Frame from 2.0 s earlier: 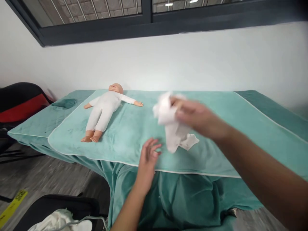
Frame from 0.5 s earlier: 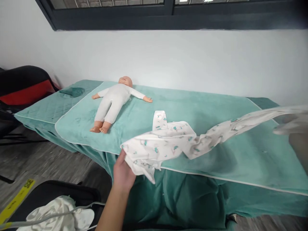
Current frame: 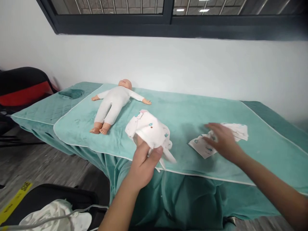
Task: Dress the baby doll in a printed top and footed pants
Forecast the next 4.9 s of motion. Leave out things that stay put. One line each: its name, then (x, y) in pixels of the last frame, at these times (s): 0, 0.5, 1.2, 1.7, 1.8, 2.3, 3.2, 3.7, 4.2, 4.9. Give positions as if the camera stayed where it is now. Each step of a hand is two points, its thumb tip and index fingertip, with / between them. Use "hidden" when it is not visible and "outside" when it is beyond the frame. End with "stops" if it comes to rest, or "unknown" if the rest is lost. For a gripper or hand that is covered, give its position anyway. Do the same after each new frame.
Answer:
printed long-sleeved baby top: (151, 133) (144, 130) (167, 137) (180, 133) (187, 135) (172, 132) (169, 121) (170, 124) (170, 119) (171, 120)
printed footed baby pants: (219, 137) (237, 134) (233, 139) stops
left hand: (156, 148)/(153, 135) (158, 139)/(167, 141) (161, 146)/(171, 135) (152, 130)/(150, 124) (155, 128)/(156, 120) (159, 121)/(158, 112) (155, 119)/(155, 109) (154, 119)/(153, 109) (155, 121)/(159, 113) (139, 115)/(138, 118)
right hand: (208, 136)/(208, 126) (226, 139)/(226, 140) (186, 133)/(184, 133) (223, 120)/(214, 110) (221, 116)/(212, 108) (173, 121)/(174, 117) (173, 114)/(174, 103) (162, 109)/(159, 109) (157, 114)/(156, 107) (155, 115)/(157, 107)

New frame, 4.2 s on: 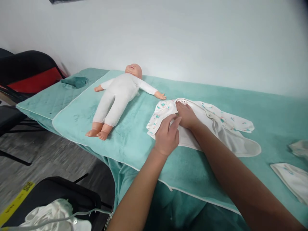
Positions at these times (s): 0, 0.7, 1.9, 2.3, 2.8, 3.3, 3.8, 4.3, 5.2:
printed long-sleeved baby top: (195, 126) (195, 125) (193, 126) (193, 126) (192, 126) (192, 127) (190, 127) (187, 126) (186, 125)
left hand: (173, 129)/(181, 119) (150, 117)/(147, 120) (133, 119)/(137, 114) (139, 117)/(141, 111) (142, 120)/(147, 113) (147, 118)/(149, 114) (164, 144)/(169, 141) (160, 144)/(162, 147) (159, 145)/(163, 145)

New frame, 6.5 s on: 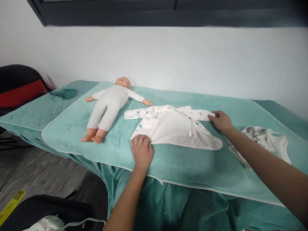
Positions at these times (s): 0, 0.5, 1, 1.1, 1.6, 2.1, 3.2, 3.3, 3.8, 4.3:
left hand: (147, 143)/(151, 144) (147, 143)/(151, 143) (147, 143)/(152, 143) (147, 143)/(152, 143) (147, 143)/(151, 143) (148, 143)/(151, 144) (146, 138)/(146, 137) (148, 139)/(148, 138) (163, 143)/(165, 138) (149, 137)/(150, 139)

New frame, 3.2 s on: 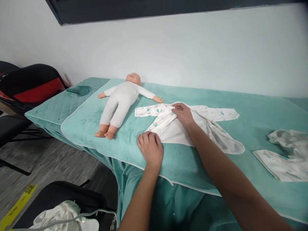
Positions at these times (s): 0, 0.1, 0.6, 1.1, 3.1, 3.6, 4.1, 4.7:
left hand: (157, 136)/(156, 135) (159, 137)/(159, 136) (175, 142)/(177, 137) (161, 135)/(161, 137) (155, 134)/(155, 127) stops
right hand: (173, 110)/(173, 107) (173, 110)/(174, 106) (178, 107)/(179, 103) (176, 107)/(176, 103) (213, 120)/(213, 120) unknown

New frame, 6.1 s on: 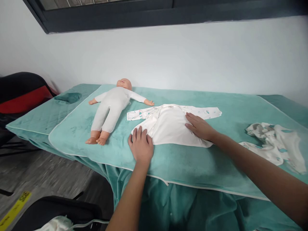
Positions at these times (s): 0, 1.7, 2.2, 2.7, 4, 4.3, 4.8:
baby doll with white cloth body: (116, 99) (116, 99) (115, 102) (145, 102) (186, 115) stops
printed long-sleeved baby top: (173, 126) (173, 129) (173, 129) (173, 129) (167, 128) (166, 129) (164, 130)
left hand: (148, 137)/(147, 131) (126, 130)/(129, 129) (103, 110)/(107, 112) (139, 108)/(142, 108) (152, 118)/(150, 117) (145, 115)/(147, 117) (154, 118)/(155, 119)
right hand: (187, 125)/(185, 117) (142, 99)/(141, 95) (117, 88)/(120, 91) unknown

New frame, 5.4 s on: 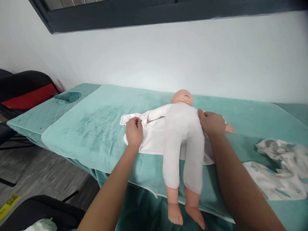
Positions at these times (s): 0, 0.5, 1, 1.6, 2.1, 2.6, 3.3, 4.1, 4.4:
baby doll with white cloth body: (183, 123) (177, 120) (169, 126) (168, 124) (161, 130) (155, 129) (163, 128) stops
printed long-sleeved baby top: (159, 136) (155, 133) (164, 134) (161, 131) (181, 141) (179, 135) (170, 127) (163, 128) (163, 128)
left hand: (140, 121)/(140, 120) (148, 110)/(148, 112) (170, 106)/(172, 107) (160, 108)/(163, 110) (190, 117)/(193, 114) (174, 112)/(178, 112) (164, 102)/(168, 101) (131, 126)/(135, 122) (132, 128)/(136, 126)
right hand: (201, 111)/(203, 121) (188, 117)/(196, 111) (181, 123)/(184, 119) (181, 124)/(185, 120) (181, 128)/(179, 125) (200, 114)/(204, 120) (207, 142)/(184, 128) (203, 148)/(200, 143) (256, 169)/(258, 158)

